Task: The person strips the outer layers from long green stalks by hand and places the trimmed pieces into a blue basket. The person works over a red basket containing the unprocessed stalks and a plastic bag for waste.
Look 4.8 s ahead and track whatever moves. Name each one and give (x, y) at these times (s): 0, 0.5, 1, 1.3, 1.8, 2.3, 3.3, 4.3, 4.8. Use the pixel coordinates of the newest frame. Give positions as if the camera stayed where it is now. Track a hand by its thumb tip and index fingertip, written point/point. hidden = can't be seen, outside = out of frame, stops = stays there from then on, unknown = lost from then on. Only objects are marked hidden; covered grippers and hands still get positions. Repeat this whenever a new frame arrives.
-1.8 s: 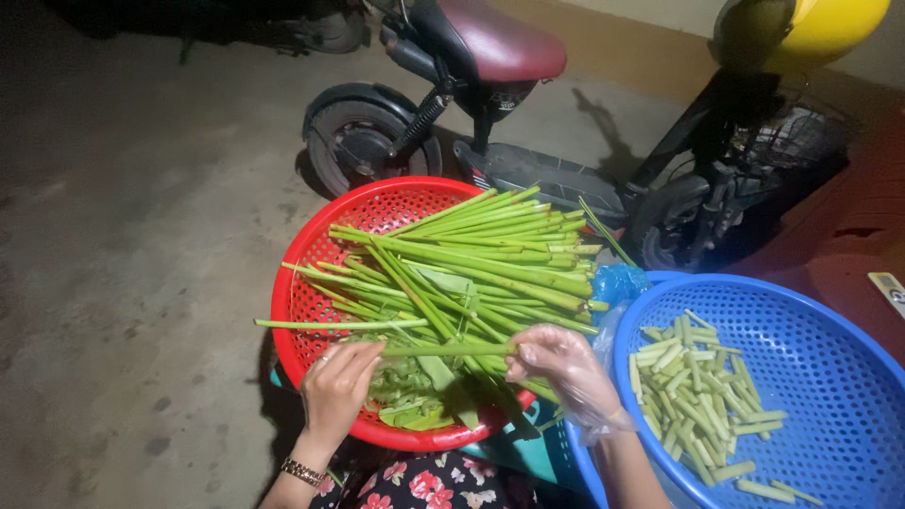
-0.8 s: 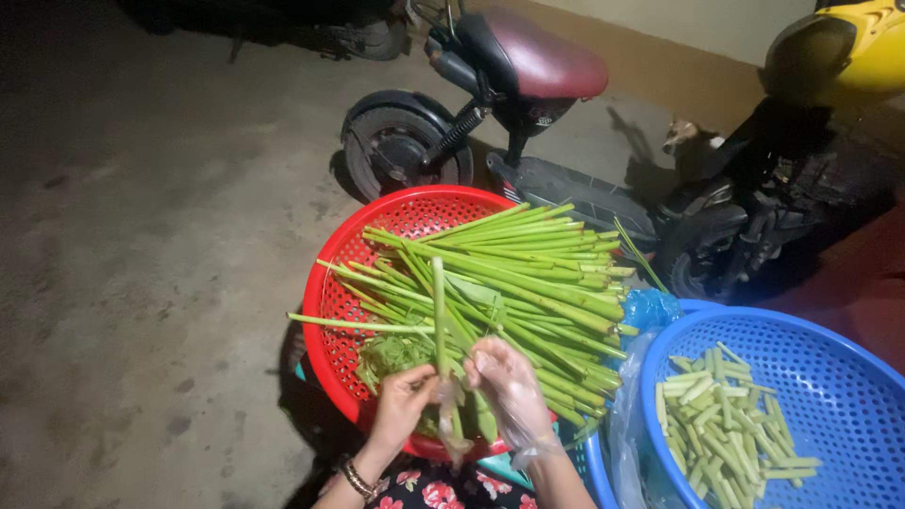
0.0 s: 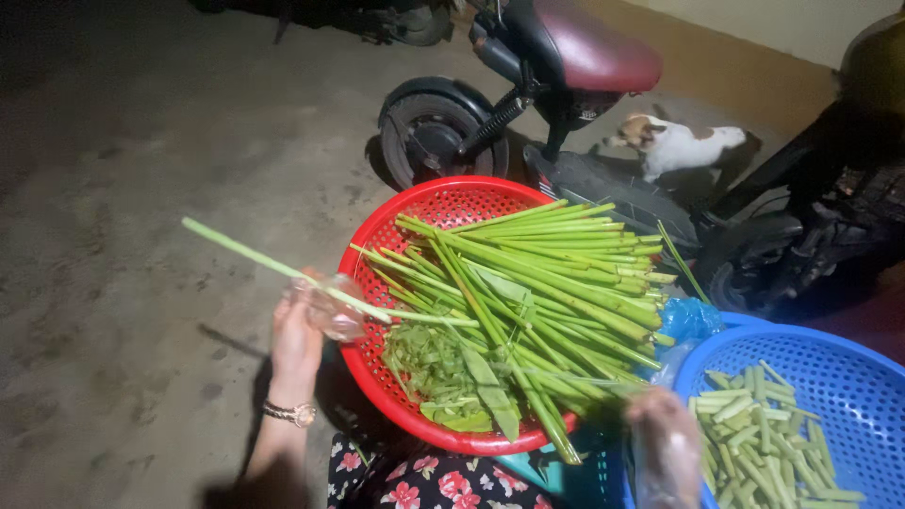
green stalk: (286, 269) (497, 334) (497, 371) (517, 375) (515, 382) (524, 360) (524, 343) (377, 288) (331, 286)
left hand: (302, 282)/(313, 269) (459, 378)/(477, 370) (466, 387)/(474, 381) (463, 351)/(470, 356) (476, 394)/(477, 388) (505, 352)/(497, 349) (487, 354)/(496, 339) (371, 293)/(378, 281) (328, 291)/(334, 284)
right hand: (649, 406)/(647, 406) (590, 307)/(575, 297) (573, 296)/(570, 300) (570, 311)/(570, 316) (586, 313)/(585, 318) (575, 318)/(574, 320) (579, 343)/(571, 345) (603, 399)/(591, 395) (683, 382)/(681, 368)

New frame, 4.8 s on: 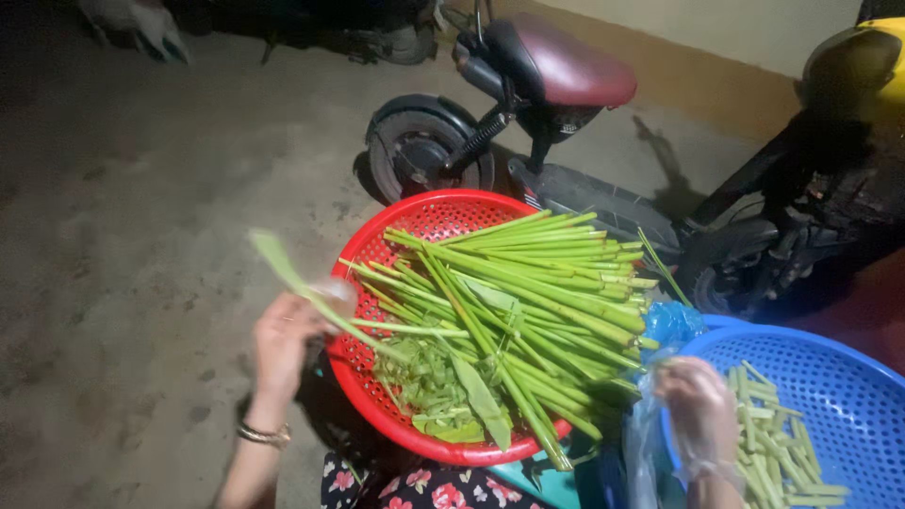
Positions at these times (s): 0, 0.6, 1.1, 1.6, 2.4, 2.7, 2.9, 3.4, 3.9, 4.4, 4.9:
green stalk: (320, 301) (477, 374) (459, 369) (439, 348) (470, 362) (474, 364) (494, 360) (553, 358) (551, 383) hidden hidden
left hand: (317, 305)/(322, 299) (428, 380)/(454, 358) (438, 371)/(449, 357) (398, 361)/(406, 344) (448, 362)/(454, 348) (462, 372)/(467, 360) (449, 370)/(455, 358) (440, 360)/(443, 345) (432, 369)/(436, 353) (435, 374)/(438, 358) (454, 383)/(463, 364)
right hand: (668, 385)/(665, 371) (517, 377)/(515, 379) (482, 368)/(480, 371) (474, 362)/(473, 362) (487, 378)/(487, 355) (488, 373)/(483, 363) (536, 357)/(533, 346) (583, 356)/(573, 344) (551, 400)/(550, 400) (624, 421)/(620, 369) (548, 412)/(544, 389)

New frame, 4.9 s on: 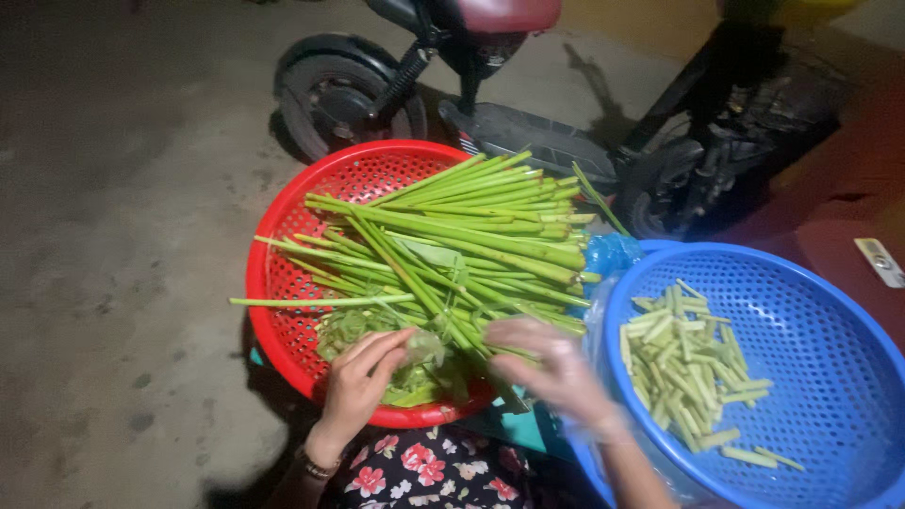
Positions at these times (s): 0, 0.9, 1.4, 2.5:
left hand: (400, 353)/(406, 332) (381, 351)/(383, 339) (372, 349)/(376, 339) (328, 322)/(334, 309)
right hand: (496, 367)/(490, 344) (405, 361)/(405, 347) (397, 363)/(390, 345) (404, 372)/(402, 362)

